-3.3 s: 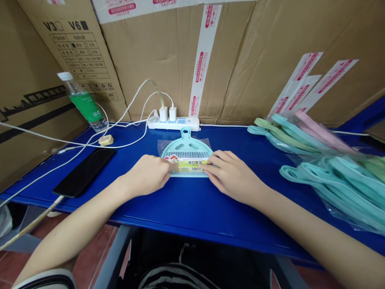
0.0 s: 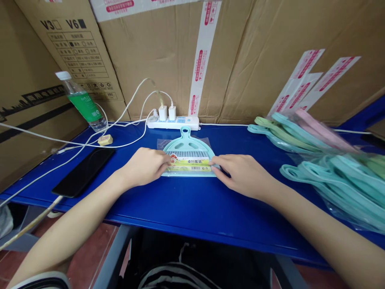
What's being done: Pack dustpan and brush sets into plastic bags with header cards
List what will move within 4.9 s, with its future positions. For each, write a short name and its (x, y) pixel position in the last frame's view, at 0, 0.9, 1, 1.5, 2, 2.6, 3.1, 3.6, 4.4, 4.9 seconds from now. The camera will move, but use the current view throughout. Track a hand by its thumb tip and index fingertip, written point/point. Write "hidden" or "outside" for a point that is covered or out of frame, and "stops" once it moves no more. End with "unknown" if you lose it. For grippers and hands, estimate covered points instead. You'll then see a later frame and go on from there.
bagged teal dustpan set with yellow card: (186, 156) (192, 154) (199, 153) (201, 153) (193, 150) (176, 147) stops
left hand: (163, 163)/(166, 166) (177, 163)/(174, 146) (182, 165)/(179, 154) (185, 166)/(188, 163) (183, 180)/(203, 168) (170, 167)/(184, 161) (188, 173)/(193, 166) (195, 201)/(183, 200) (195, 196)/(183, 196) (194, 193)/(182, 193)
right hand: (214, 166)/(212, 169) (213, 152)/(213, 136) (211, 152)/(209, 141) (209, 156)/(207, 146) (204, 159)/(202, 152) (210, 165)/(202, 147) (208, 167)/(202, 162) (205, 179)/(211, 186) (205, 182)/(212, 189) (205, 182)/(213, 189)

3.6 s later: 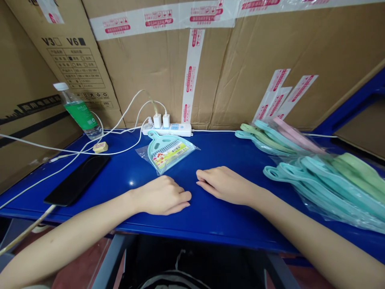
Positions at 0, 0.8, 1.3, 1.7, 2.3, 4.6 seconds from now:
bagged teal dustpan set with yellow card: (168, 151) (168, 151) (168, 151) (168, 148) (162, 145) (161, 145)
stack of bagged teal and green dustpans: (332, 185) (332, 185) (332, 185) (332, 185) (332, 185) (276, 180)
left hand: (189, 203)/(178, 203) (189, 199)/(177, 200) (188, 196)/(176, 197) (177, 172)/(178, 168) (168, 166)/(174, 159) (169, 167)/(175, 161)
right hand: (197, 182)/(203, 189) (198, 185)/(205, 192) (198, 185)/(205, 192) (197, 185)/(205, 192) (198, 185)/(206, 192) (303, 174)/(285, 159)

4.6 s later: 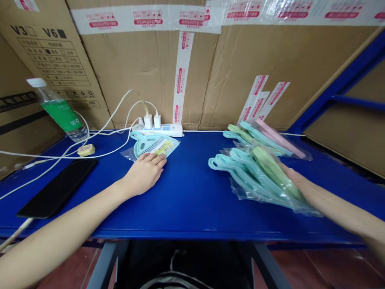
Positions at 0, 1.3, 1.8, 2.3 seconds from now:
stack of bagged teal and green dustpans: (260, 176) (221, 172) stops
stack of bagged pink, teal and green dustpans: (263, 140) hidden (247, 140) (232, 136)

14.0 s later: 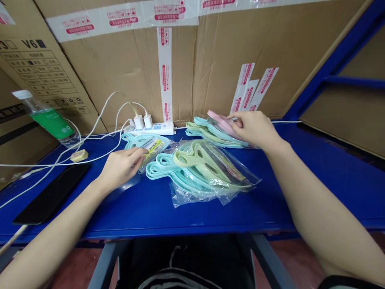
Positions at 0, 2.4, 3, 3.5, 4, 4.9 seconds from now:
stack of bagged teal and green dustpans: (202, 172) (202, 172) (200, 171) (198, 177) (209, 186) (287, 177)
right hand: (230, 123)/(221, 122) (219, 129)/(218, 118) (189, 148)/(177, 144) (185, 152)/(175, 147) (187, 163)/(183, 144) (273, 140)/(249, 136)

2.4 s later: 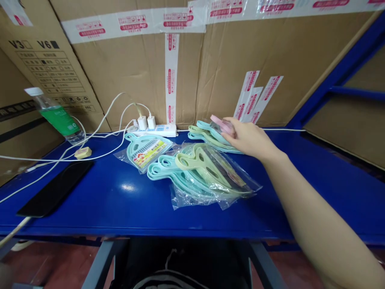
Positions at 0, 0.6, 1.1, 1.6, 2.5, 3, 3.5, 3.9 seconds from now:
stack of bagged teal and green dustpans: (202, 174) (202, 174) (199, 180) (209, 189) (288, 185) (284, 180) (284, 177) (276, 174)
stack of bagged pink, teal and green dustpans: (221, 135) (225, 135) (225, 135) (225, 135) (225, 135) (226, 133) (251, 133) (249, 133)
right hand: (222, 133)/(222, 123) (191, 151)/(180, 146) (187, 155)/(178, 149) (189, 166)/(185, 146) (276, 147)/(252, 142) (280, 206)/(322, 163) (266, 189)/(295, 159) (269, 188)/(299, 153)

